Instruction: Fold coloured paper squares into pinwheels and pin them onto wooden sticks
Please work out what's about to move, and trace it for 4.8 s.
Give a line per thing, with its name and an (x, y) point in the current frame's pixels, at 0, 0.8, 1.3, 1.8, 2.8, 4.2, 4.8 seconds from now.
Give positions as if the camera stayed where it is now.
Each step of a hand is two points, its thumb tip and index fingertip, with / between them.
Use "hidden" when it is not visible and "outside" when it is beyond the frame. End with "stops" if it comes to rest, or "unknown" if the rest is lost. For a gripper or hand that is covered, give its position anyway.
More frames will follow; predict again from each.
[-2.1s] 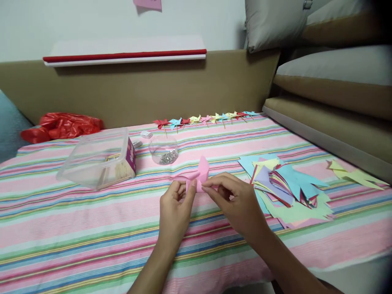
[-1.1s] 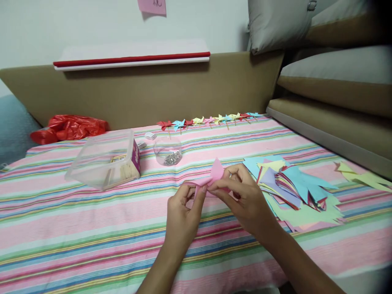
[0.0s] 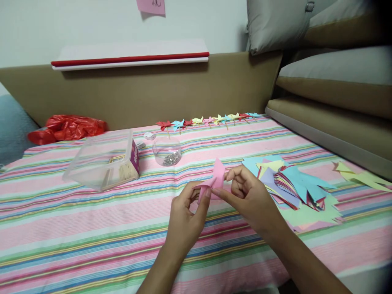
pink paper pinwheel: (211, 182) (215, 187) (216, 188) (215, 189) (212, 177) (216, 158) (244, 171)
left hand: (210, 190)/(212, 191) (211, 194)/(214, 190) (209, 194)/(213, 191) (209, 194)/(216, 189) (201, 185)/(199, 182) (113, 124)/(108, 123) (209, 186)/(218, 183)
right hand: (215, 186)/(226, 183) (215, 191)/(228, 197) (215, 190)/(224, 195) (214, 192)/(223, 195) (215, 180)/(228, 189) (217, 155)/(213, 154) (247, 166)/(240, 171)

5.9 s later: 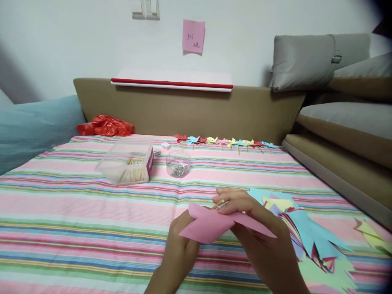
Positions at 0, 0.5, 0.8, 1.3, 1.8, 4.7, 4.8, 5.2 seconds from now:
pink paper pinwheel: (219, 222) (220, 222) (221, 220) (222, 203) (225, 201) (186, 141) stops
left hand: (200, 221)/(215, 213) (199, 221)/(214, 218) (199, 220)/(214, 219) (198, 215)/(207, 217) (196, 216)/(207, 212) unknown
right hand: (225, 216)/(220, 215) (224, 216)/(219, 214) (224, 214)/(222, 213) (223, 205)/(227, 193) (221, 197)/(221, 179) (224, 160)/(231, 165) (255, 171)/(267, 178) (295, 215)/(299, 208)

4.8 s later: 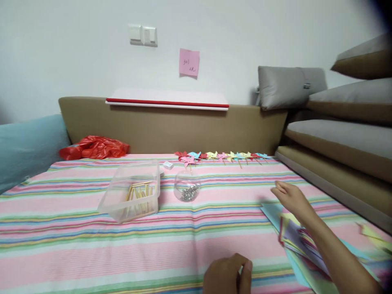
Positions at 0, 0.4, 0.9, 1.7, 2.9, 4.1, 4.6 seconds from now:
light blue paper square: (341, 242) (341, 242) (341, 242) (341, 242) (341, 242) (351, 243) (379, 246)
left hand: (244, 261)/(248, 271) (257, 272)/(258, 290) (264, 280)/outside (263, 279)/(262, 288) (263, 278)/(262, 284) (340, 267)/(317, 236) (370, 291)/(334, 248)
right hand: (269, 186)/(283, 193) (319, 230)/(317, 220) (307, 227)/(300, 222) (307, 233)/(306, 223) (312, 232)/(313, 233) (320, 231)/(332, 241) (363, 222)/(361, 235)

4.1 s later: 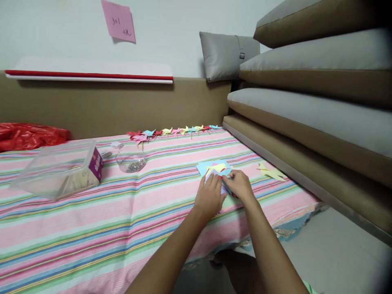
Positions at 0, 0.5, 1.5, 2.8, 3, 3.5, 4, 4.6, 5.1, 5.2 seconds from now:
light blue paper square: (227, 176) (240, 174) (117, 190) (98, 204) (93, 206) (94, 207) (94, 214) (98, 221) (102, 205) (97, 207)
left hand: (227, 194)/(222, 179) (237, 201)/(229, 184) (144, 193)/(151, 186) (128, 203)/(136, 204) (129, 203)/(133, 214) (131, 204)/(140, 204) (138, 210)/(139, 205) (139, 219)/(139, 212) (133, 206)/(132, 197) (135, 205)/(135, 201)
right hand: (224, 176)/(228, 180) (244, 163)/(243, 172) (155, 176)/(165, 178) (140, 203)/(143, 205) (140, 202)/(144, 204) (137, 203)/(145, 203) (140, 206)/(140, 205) (141, 211)/(142, 215) (140, 196)/(143, 202) (136, 198)/(139, 202)

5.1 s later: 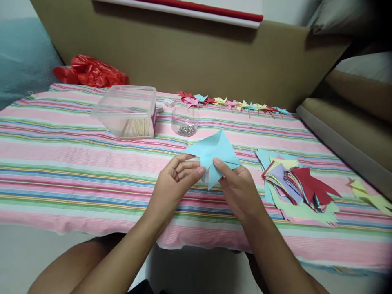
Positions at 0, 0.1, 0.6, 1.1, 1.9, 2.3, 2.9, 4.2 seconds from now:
light blue paper square: (213, 156) (209, 156) (195, 158) (188, 158) (194, 158) (195, 158) (197, 159) (206, 168)
left hand: (206, 168)/(198, 157) (208, 168)/(202, 163) (195, 160)/(192, 171) (188, 158)/(186, 171) (195, 161)/(192, 173) (198, 162)/(193, 174) (198, 163)/(195, 175) (205, 170)/(199, 181)
right hand: (213, 159)/(211, 167) (210, 161)/(208, 166) (214, 160)/(211, 155) (201, 179)/(194, 179) (201, 170)/(201, 174) (202, 168)/(203, 174) (202, 169)/(205, 176) (207, 172)/(204, 169)

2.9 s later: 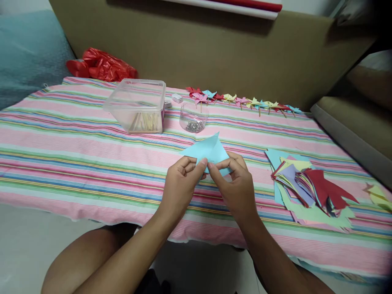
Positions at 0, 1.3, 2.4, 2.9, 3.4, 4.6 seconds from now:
light blue paper square: (206, 154) (216, 164) (213, 157) (198, 151) (209, 154) (213, 156)
left hand: (208, 159)/(204, 171) (214, 165)/(207, 176) (213, 159)/(206, 174) (197, 149)/(193, 164) (210, 157)/(197, 176) (215, 162)/(208, 174)
right hand: (211, 164)/(213, 172) (216, 168)/(213, 165) (214, 160)/(211, 160) (208, 173)/(204, 168) (217, 163)/(214, 167) (215, 164)/(216, 167)

